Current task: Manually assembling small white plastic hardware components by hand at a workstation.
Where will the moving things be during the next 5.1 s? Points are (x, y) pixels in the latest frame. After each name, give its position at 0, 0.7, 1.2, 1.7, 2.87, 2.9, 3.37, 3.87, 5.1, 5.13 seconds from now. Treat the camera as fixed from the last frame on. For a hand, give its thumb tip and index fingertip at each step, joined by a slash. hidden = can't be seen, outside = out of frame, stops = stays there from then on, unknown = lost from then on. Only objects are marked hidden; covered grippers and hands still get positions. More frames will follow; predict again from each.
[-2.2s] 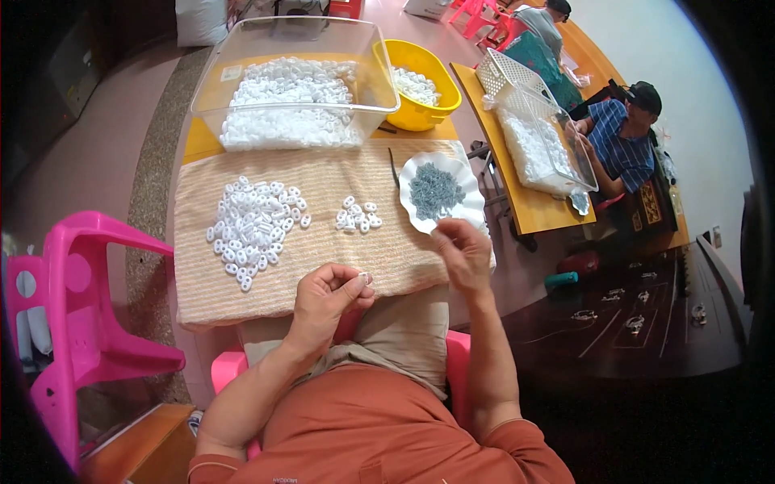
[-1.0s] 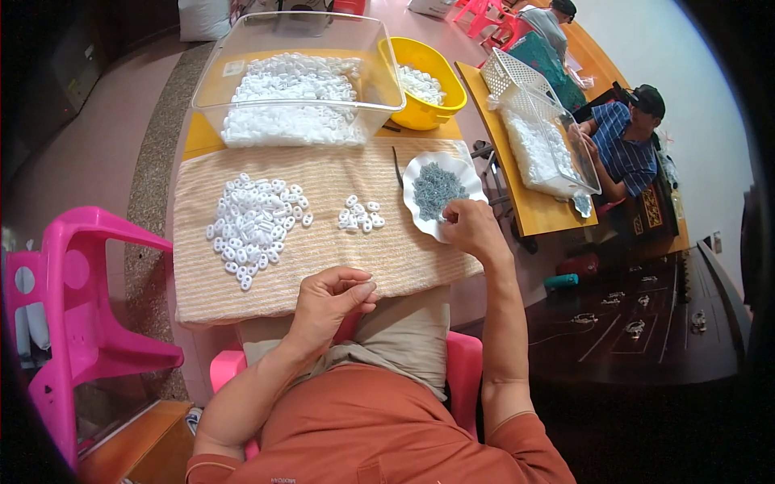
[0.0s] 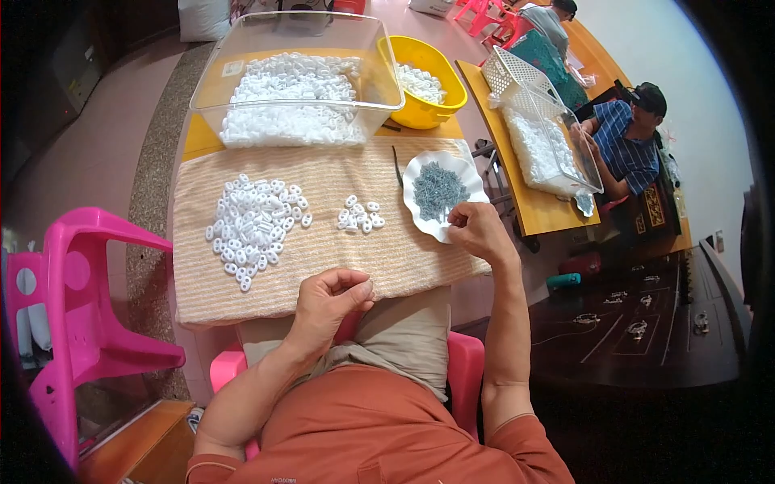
right hand: (457, 227)/(457, 220) (414, 263)/(413, 258) (386, 286)/(385, 279) (380, 283)/(378, 278) (452, 222)/(455, 214) (451, 223)/(454, 214) (375, 284)/(371, 276) (378, 278)/(375, 275) (375, 282)/(370, 280) (375, 282)/(370, 280)

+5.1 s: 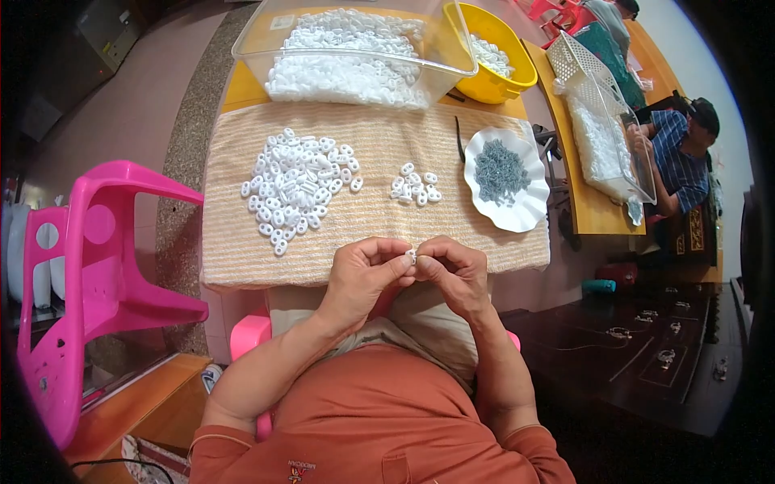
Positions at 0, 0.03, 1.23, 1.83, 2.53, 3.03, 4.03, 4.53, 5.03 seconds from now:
right hand: (424, 261)/(418, 258) (423, 261)/(418, 258) (423, 258)/(418, 257) (422, 255)/(418, 254) (437, 212)/(442, 199) (445, 211)/(448, 206) (445, 208)/(450, 201) (441, 221)/(441, 214) (432, 234)/(431, 220)

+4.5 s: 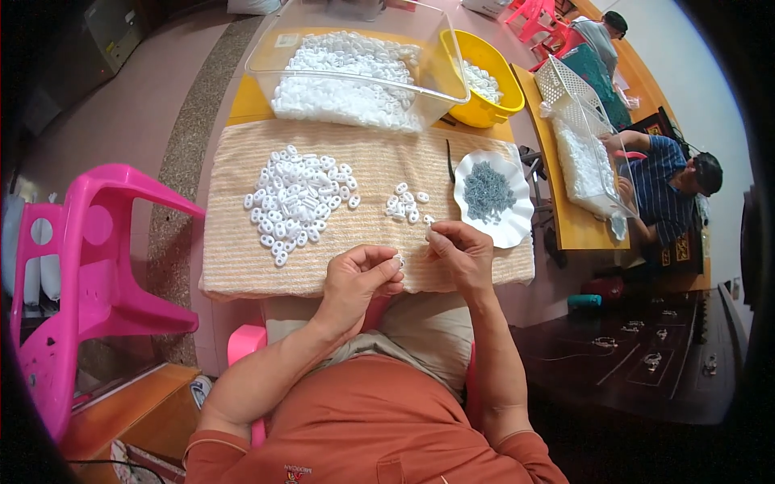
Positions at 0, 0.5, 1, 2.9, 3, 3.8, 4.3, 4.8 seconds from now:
white oval two-hole plastic shell: (429, 238) (423, 242) (417, 243) (414, 258) stops
right hand: (432, 237)/(432, 231) (424, 250)/(423, 236) (424, 250)/(419, 237) (417, 266)/(411, 247) (417, 266)/(410, 247) (415, 269)/(408, 248) stops

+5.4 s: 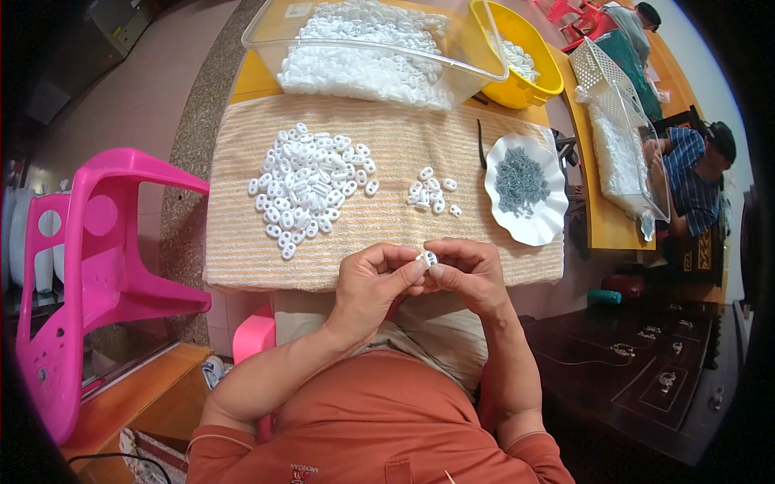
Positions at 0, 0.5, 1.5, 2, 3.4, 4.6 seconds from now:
white oval two-hole plastic shell: (430, 259) (431, 264) (429, 275) (428, 266) hidden hidden
left hand: (419, 264)/(420, 256) (421, 268)/(422, 259) (425, 276)/(414, 271) (423, 269)/(416, 265) (423, 255)/(421, 257) (424, 260)/(422, 262)
right hand: (436, 269)/(426, 246) (437, 275)/(427, 251) (432, 287)/(425, 260) (429, 280)/(422, 256) (452, 274)/(446, 263) (501, 179)/(498, 172)

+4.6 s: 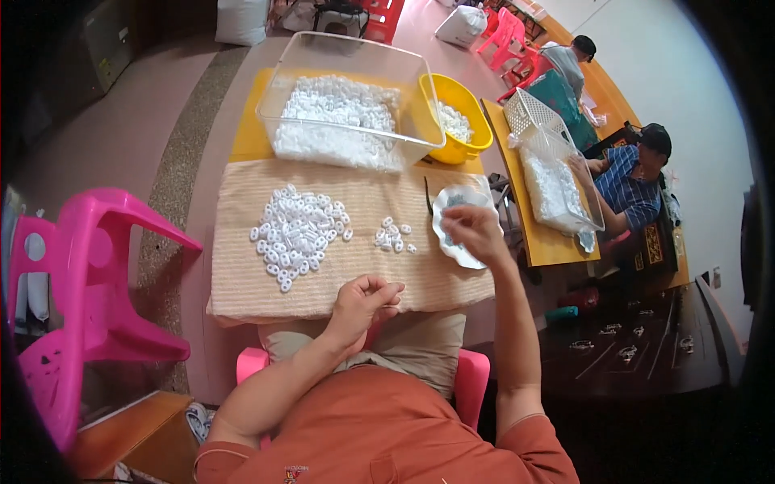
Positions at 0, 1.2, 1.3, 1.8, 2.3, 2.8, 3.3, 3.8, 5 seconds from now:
small white plastic insert: (412, 248) (396, 291) (398, 294) (401, 297) (400, 298) (401, 297) (400, 295) (400, 294) (394, 292)
left hand: (393, 288)/(391, 290) (389, 285)/(392, 286) (390, 290)/(394, 289) (399, 300)/(402, 288) (398, 301)/(400, 291) (399, 302)/(401, 292) (397, 300)/(400, 290) (398, 299)/(399, 290) (391, 292)/(393, 285)
right hand: (445, 222)/(443, 217) (404, 291)/(402, 287) (405, 294)/(401, 293) (467, 257)/(469, 246) (474, 249)/(473, 241) (477, 250)/(477, 244) (480, 250)/(478, 248) (483, 256)/(480, 253) (405, 290)/(401, 290)

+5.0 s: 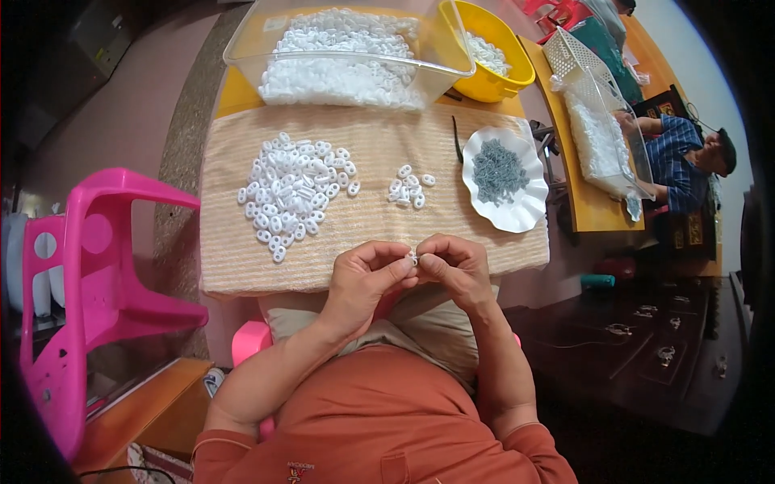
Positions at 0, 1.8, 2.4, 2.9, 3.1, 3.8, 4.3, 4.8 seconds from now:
small white plastic insert: (412, 258) (411, 263) (410, 257) (410, 260) (411, 261) (408, 254) (392, 238) (390, 238)
left hand: (406, 260)/(409, 251) (411, 268)/(412, 260) (407, 263)/(409, 253) (408, 265)/(411, 255) (409, 266)/(411, 256) (406, 260)/(408, 250) (389, 244)/(389, 235) (386, 243)/(387, 232)
right hand: (425, 257)/(420, 255) (421, 263)/(415, 264) (425, 260)/(416, 255) (421, 262)/(416, 262) (421, 261)/(416, 263) (432, 245)/(426, 241) (433, 207)/(435, 198) (435, 241)/(432, 229)

